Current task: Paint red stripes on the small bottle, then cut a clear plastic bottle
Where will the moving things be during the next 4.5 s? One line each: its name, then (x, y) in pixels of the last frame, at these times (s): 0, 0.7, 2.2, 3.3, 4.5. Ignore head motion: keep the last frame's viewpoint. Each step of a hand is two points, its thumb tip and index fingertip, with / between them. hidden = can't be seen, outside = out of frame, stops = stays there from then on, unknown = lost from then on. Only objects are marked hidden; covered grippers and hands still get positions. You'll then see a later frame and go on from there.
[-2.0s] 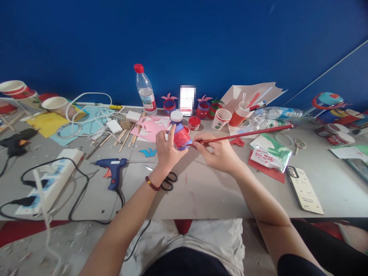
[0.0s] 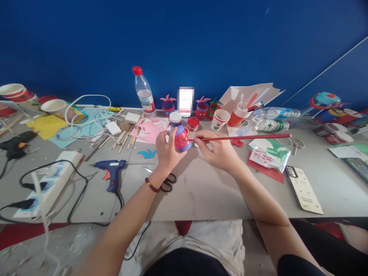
long red paintbrush: (238, 138) (250, 125) (253, 128) (254, 135) (224, 126)
left hand: (183, 146)/(175, 128) (183, 147)/(174, 128) (184, 148)/(176, 129) (184, 148)/(178, 129) (190, 152)/(177, 130)
right hand: (198, 140)/(194, 143) (206, 132)/(204, 137) (209, 131)/(206, 135) (203, 136)/(199, 139) (213, 128)/(204, 121)

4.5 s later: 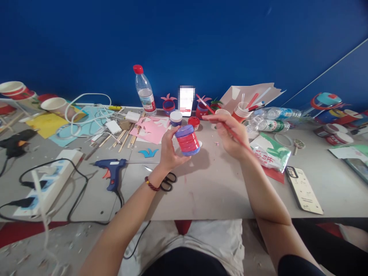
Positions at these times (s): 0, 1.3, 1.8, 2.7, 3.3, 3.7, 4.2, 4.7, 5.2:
small purple bottle with red band: (188, 141) (184, 139) (184, 139) (184, 139) (183, 138) stops
long red paintbrush: (225, 125) (269, 155) (274, 134) (269, 136) (255, 134) (263, 127) (254, 139) (262, 127) (252, 138)
left hand: (190, 152)/(178, 129) (187, 147)/(177, 130) (186, 148)/(176, 130) (186, 148)/(177, 130) (185, 147)/(175, 130) stops
right hand: (215, 127)/(206, 120) (200, 142)/(195, 147) (211, 130)/(205, 135) (207, 132)/(201, 138) (202, 135)/(198, 143) (209, 129)/(204, 134) (198, 138)/(194, 144) (207, 130)/(202, 137) (200, 138)/(196, 144)

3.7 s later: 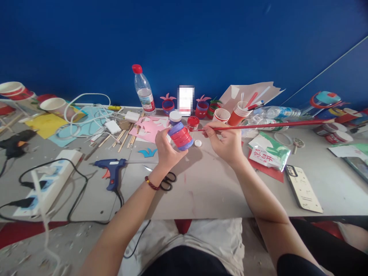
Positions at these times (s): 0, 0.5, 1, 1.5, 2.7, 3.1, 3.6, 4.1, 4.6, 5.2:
long red paintbrush: (261, 126) (253, 137) (260, 125) (251, 136) (250, 134) (249, 130) (258, 124) (248, 128) (249, 127) (258, 117)
left hand: (182, 146)/(170, 129) (184, 145)/(172, 130) (183, 146)/(172, 129) (184, 144)/(171, 129) (183, 144)/(170, 129) (183, 144)/(171, 129) (183, 145)/(171, 128) (184, 146)/(175, 127) (185, 147)/(177, 128) (186, 148)/(178, 127)
right hand: (208, 127)/(203, 133) (197, 137)/(193, 143) (206, 129)/(201, 136) (198, 137)/(195, 143) (198, 138)/(195, 146) (199, 135)/(197, 146) (206, 131)/(201, 136) (199, 133)/(195, 139) (201, 131)/(197, 137) (209, 123)/(207, 129)

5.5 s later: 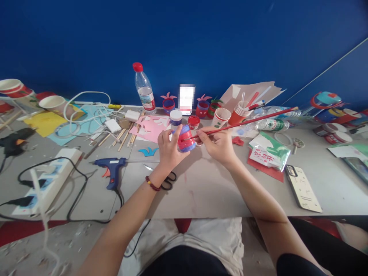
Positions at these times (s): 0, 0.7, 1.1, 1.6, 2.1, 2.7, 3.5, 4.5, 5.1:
long red paintbrush: (241, 124) (239, 122) (250, 116) (239, 121) (270, 114) (272, 112) (243, 123) (255, 116) (250, 117)
right hand: (198, 132)/(197, 138) (198, 130)/(198, 137) (206, 124)/(205, 132) (195, 133)/(197, 141) (217, 120)/(214, 129) (220, 118)/(216, 125) (200, 128)/(198, 133) (211, 122)/(208, 128) (205, 124)/(204, 131)

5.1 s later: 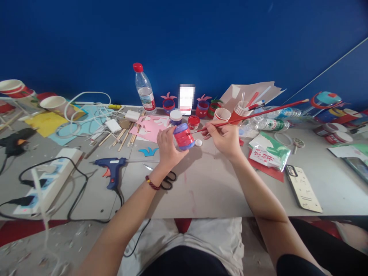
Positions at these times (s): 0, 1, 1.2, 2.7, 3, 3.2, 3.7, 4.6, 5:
small purple bottle with red band: (183, 136) (193, 135) (193, 138) hidden (189, 143) (197, 133) (191, 135) stops
long red paintbrush: (249, 117) (287, 106) (266, 107) (345, 87) (365, 90) (316, 98) (264, 108) (253, 109) (258, 109)
left hand: (185, 147)/(175, 127) (194, 144)/(187, 122) (193, 147)/(186, 126) unknown
right hand: (205, 124)/(203, 131) (231, 114)/(227, 119) (217, 118)/(214, 123) (285, 90)/(272, 102) (296, 91)/(277, 105) (261, 100)/(251, 108) (220, 116)/(216, 123) (215, 117)/(212, 123) (218, 116)/(216, 122)

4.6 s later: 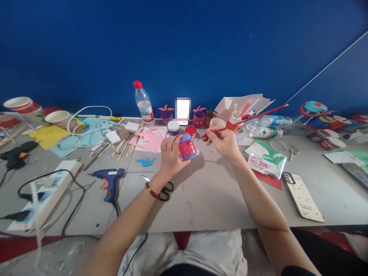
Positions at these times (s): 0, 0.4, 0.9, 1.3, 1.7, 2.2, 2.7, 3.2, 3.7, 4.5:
small purple bottle with red band: (187, 147) (185, 146) (185, 146) (185, 145) (184, 145) stops
long red paintbrush: (238, 123) (243, 123) (234, 126) (240, 121) (232, 126) (240, 121) (236, 123) (233, 125) (237, 123) (247, 120)
left hand: (188, 156)/(181, 136) (186, 156)/(178, 136) (186, 155)/(178, 136) (186, 155)/(177, 136) (186, 154)/(176, 135) (186, 153)/(175, 135) stops

